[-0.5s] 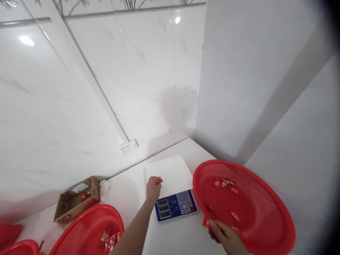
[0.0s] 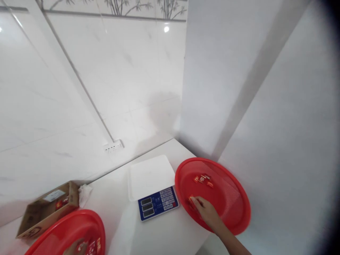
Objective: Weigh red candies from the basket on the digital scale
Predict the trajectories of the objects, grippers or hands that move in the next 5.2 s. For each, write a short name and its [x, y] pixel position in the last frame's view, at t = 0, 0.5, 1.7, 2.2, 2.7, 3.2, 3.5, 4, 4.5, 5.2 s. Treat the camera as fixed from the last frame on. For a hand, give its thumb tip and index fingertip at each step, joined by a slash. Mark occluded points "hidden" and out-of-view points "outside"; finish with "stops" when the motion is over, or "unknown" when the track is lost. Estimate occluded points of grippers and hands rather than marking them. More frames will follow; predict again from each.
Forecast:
red plastic basket: [211, 196] [210, 194] [155, 154] [155, 151] [207, 174] [226, 193] [218, 190] [213, 190] [214, 193] [214, 193]
bunch of red wrapped candies: [203, 182] [202, 192] [166, 164] [148, 177] stops
right hand: [192, 196]/[192, 203] [230, 213]/[227, 214] [176, 170]/[184, 158] [176, 167]/[184, 154] [223, 197]/[239, 191] [237, 219]/[237, 216] [231, 217]/[230, 216] [222, 219]/[223, 219] [203, 233]/[201, 227] [190, 245]/[190, 225]

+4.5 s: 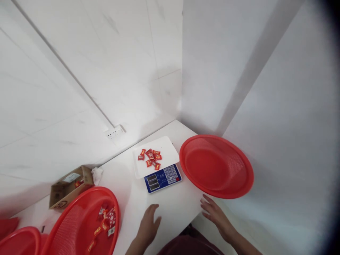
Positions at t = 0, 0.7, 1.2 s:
right hand: [203, 200]/[202, 196] [192, 209]/[192, 194] [191, 208]/[193, 194]

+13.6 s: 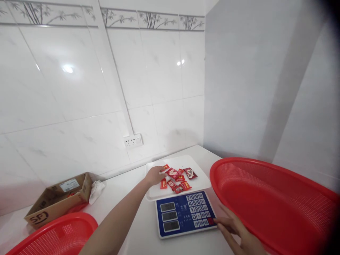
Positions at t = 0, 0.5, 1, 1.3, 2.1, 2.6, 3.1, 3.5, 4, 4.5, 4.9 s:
red candy with gray label: hidden hidden [178, 188] [181, 189] [186, 190] [199, 182] stops
red candy with yellow lettering: [166, 168] [166, 168] [166, 168] [166, 168] [166, 168] [165, 168] [175, 176] [176, 191] [170, 188] [172, 193] [174, 196]
left hand: [166, 174]/[166, 170] [161, 180]/[163, 171] [180, 196]/[185, 181] [186, 197]/[183, 185] [173, 177]/[173, 177] [165, 171]/[167, 168] [176, 177]/[172, 173] [179, 195]/[177, 196] [166, 186]/[168, 191] [166, 187]/[168, 198] [168, 188]/[168, 200]
right hand: [219, 224]/[215, 204] [223, 233]/[220, 212] [186, 190]/[181, 191] [184, 192]/[186, 200] [187, 190]/[189, 197] [184, 210]/[180, 204] [188, 197]/[184, 187] [176, 194]/[173, 187] [174, 190]/[172, 185] [175, 189]/[178, 197] [176, 190]/[181, 200]

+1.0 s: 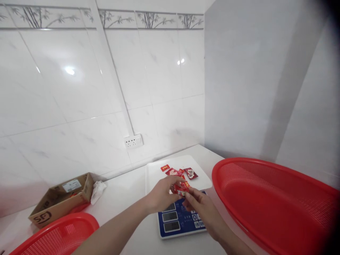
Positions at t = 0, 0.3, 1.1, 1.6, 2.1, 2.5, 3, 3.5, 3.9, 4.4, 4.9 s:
red candy with gray label: [178, 189] [182, 190] [186, 191] [200, 183] stops
red candy with yellow lettering: [165, 168] [165, 168] [165, 168] [166, 169] [175, 177] [176, 192] [170, 189] [172, 195] [174, 197] [182, 188] [185, 185]
left hand: [180, 198]/[185, 182] [185, 198]/[183, 186] [173, 178]/[173, 178] [166, 171]/[167, 168] [176, 178]/[171, 174] [179, 196]/[177, 197] [165, 187]/[168, 192] [166, 189]/[168, 199] [167, 189]/[168, 201] [157, 184]/[161, 194] [160, 191]/[164, 187]
right hand: [185, 192]/[181, 193] [184, 193]/[186, 202] [187, 191]/[189, 198] [184, 211]/[180, 205] [188, 198]/[184, 188] [176, 195]/[173, 188] [174, 191]/[172, 186] [175, 190]/[178, 198] [176, 191]/[181, 201] [186, 186]/[187, 192] [183, 172]/[184, 178]

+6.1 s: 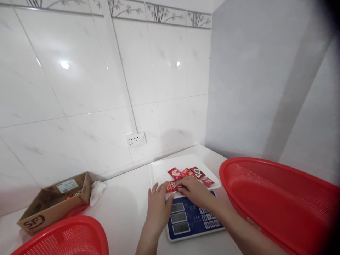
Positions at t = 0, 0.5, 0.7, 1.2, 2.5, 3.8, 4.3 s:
pink-red packet with heart design: [175, 174] [173, 173] [173, 170] [180, 188] [186, 190] stops
left hand: [171, 194]/[170, 182] [171, 196]/[171, 184] [171, 192]/[168, 180] [173, 186]/[177, 185] [180, 188]/[181, 193] stops
right hand: [181, 187]/[177, 187] [176, 176]/[173, 174] [179, 172]/[174, 172] [184, 184]/[182, 176] [190, 185]/[190, 189] [191, 185]/[198, 192] [191, 185]/[198, 193]

